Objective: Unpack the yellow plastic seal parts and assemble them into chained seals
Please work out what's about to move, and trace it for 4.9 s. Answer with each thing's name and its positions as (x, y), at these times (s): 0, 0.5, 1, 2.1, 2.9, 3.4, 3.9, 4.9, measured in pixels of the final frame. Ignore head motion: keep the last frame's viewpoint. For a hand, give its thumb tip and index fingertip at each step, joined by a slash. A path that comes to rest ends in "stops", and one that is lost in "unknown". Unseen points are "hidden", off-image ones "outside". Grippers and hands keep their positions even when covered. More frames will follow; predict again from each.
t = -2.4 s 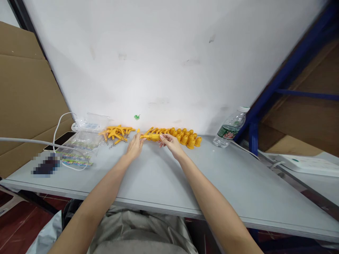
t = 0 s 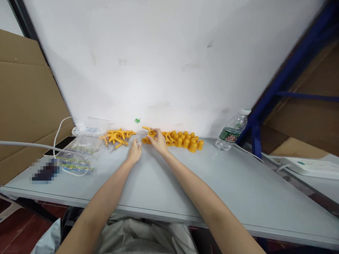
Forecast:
yellow T-handle and sleeve assembly: (151, 132) (145, 132) (145, 134) (143, 137) stops
yellow T-handle with metal spiral: hidden hidden hidden hidden (114, 128) (125, 131) (131, 134) (137, 141)
yellow plastic sleeve: hidden hidden hidden (173, 147) (172, 147) (171, 147) (170, 144) (158, 142)
right hand: (148, 135)/(150, 130) (137, 140)/(136, 140) (138, 141)/(137, 133) (172, 151)/(173, 148) (169, 150)/(172, 147) (168, 150)/(170, 146) (170, 147)/(170, 143) (161, 145)/(156, 138)

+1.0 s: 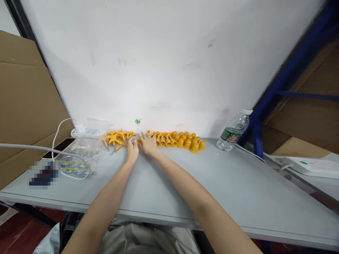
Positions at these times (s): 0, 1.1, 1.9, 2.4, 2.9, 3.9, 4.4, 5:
yellow T-handle with metal spiral: hidden hidden (114, 129) (125, 133) (131, 135) (138, 142) (142, 142) (141, 143)
yellow plastic sleeve: hidden (174, 147) (173, 148) (172, 148) (171, 145) (159, 143) (158, 145) (156, 145)
right hand: (139, 142)/(137, 134) (173, 152)/(174, 149) (170, 151)/(173, 148) (169, 151)/(171, 147) (171, 148)/(171, 143) (162, 146)/(157, 139) (159, 148)/(154, 140) (158, 140)/(162, 152)

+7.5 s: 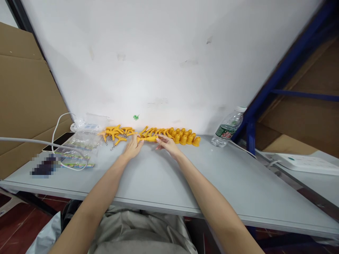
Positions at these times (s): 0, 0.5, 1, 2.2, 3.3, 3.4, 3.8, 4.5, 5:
yellow T-handle with metal spiral: (139, 139) (140, 139) (147, 128) (137, 125) (141, 129) stops
yellow plastic sleeve: (151, 139) (151, 139) (158, 133) (134, 132) (137, 133) (136, 133) (133, 136) stops
left hand: (142, 141)/(141, 138) (142, 141)/(140, 138) (131, 134)/(131, 129) (133, 138)/(136, 138) (128, 138)/(131, 135) (128, 138)/(131, 135) (129, 138)/(130, 136) (131, 134)/(133, 135) (126, 134)/(128, 133)
right hand: (155, 139)/(154, 135) (154, 138)/(154, 136) (161, 133)/(165, 134) (136, 134)/(132, 131) (136, 136)/(136, 130) (136, 137)/(137, 129) (138, 137)/(137, 134) (141, 138)/(136, 134) (188, 135)/(190, 130)

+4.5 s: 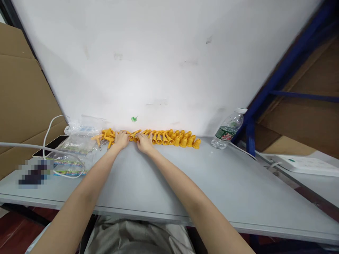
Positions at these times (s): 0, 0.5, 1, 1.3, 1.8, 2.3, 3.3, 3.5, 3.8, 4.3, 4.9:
yellow T-handle with metal spiral: (122, 132) (124, 132) (119, 129) (123, 133) (133, 139) (135, 141) (139, 142) stops
yellow plastic sleeve: (197, 143) (197, 140) (197, 142) (198, 142) (156, 140) (155, 142) (153, 142) (152, 142) (153, 142) (152, 142) (151, 140)
left hand: (129, 137)/(130, 137) (123, 137)/(125, 136) (122, 131)/(116, 127) (129, 136)/(124, 133) (131, 134)/(128, 136) (133, 136)/(133, 136) (137, 144)/(138, 139) (136, 144)/(138, 139) (138, 144)/(139, 139) (138, 145)/(139, 140) (143, 144)/(140, 140)
right hand: (139, 141)/(134, 136) (188, 138)/(189, 132) (195, 145)/(200, 141) (195, 145)/(198, 142) (156, 142)/(154, 135) (155, 145)/(151, 139) (156, 136)/(159, 148) (156, 136)/(157, 146) (156, 135)/(160, 147) (154, 139)/(156, 143) (155, 139)/(154, 135)

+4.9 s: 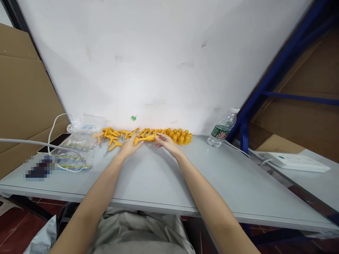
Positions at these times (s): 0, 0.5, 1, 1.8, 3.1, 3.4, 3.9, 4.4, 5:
yellow T-handle with metal spiral: (137, 140) (137, 140) (164, 127) (161, 129) (165, 129) stops
yellow plastic sleeve: (150, 138) (150, 138) (167, 134) stops
yellow T-handle with metal spiral: (114, 144) (114, 144) (114, 144) (114, 144) (114, 144) (113, 144) (115, 142) (116, 140) (130, 135)
yellow plastic sleeve: hidden hidden hidden hidden (178, 140) (178, 138) (172, 134) (169, 136) (152, 142)
left hand: (142, 142)/(139, 138) (142, 141)/(139, 135) (140, 142)/(139, 133) (140, 144)/(141, 136) (140, 145)/(143, 142) (125, 142)/(128, 138) (119, 145)/(114, 139) (118, 140)/(117, 137) (130, 132)/(130, 137)
right hand: (153, 137)/(152, 133) (153, 137)/(153, 135) (168, 139)/(164, 132) (165, 140)/(164, 131) (174, 139)/(175, 139) (175, 137)/(177, 135) (169, 134)/(170, 130) (165, 136)/(167, 131) (152, 145)/(148, 140)

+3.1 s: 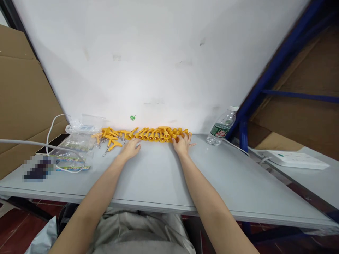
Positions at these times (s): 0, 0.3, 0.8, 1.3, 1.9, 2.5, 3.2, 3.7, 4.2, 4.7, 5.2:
yellow T-handle with metal spiral: (114, 144) (112, 144) (115, 142) (115, 140) (129, 135) (135, 135) (137, 139) stops
yellow plastic sleeve: (177, 139) (177, 137) (171, 134) (169, 135) (151, 141) (150, 140) (150, 138) (152, 138) (151, 138) stops
left hand: (140, 145)/(142, 142) (125, 142)/(127, 138) (118, 145)/(114, 139) (117, 140)/(116, 137) (129, 132)/(129, 137) (136, 134)/(138, 134) (137, 140)/(139, 136) stops
right hand: (173, 138)/(174, 138) (174, 136)/(176, 134) (168, 134)/(169, 129) (165, 135)/(166, 130) (151, 144)/(148, 139) (150, 142)/(147, 136) (151, 141)/(154, 138) (153, 131)/(159, 141) (153, 134)/(157, 140) (152, 133)/(154, 138) (151, 135)/(152, 138)

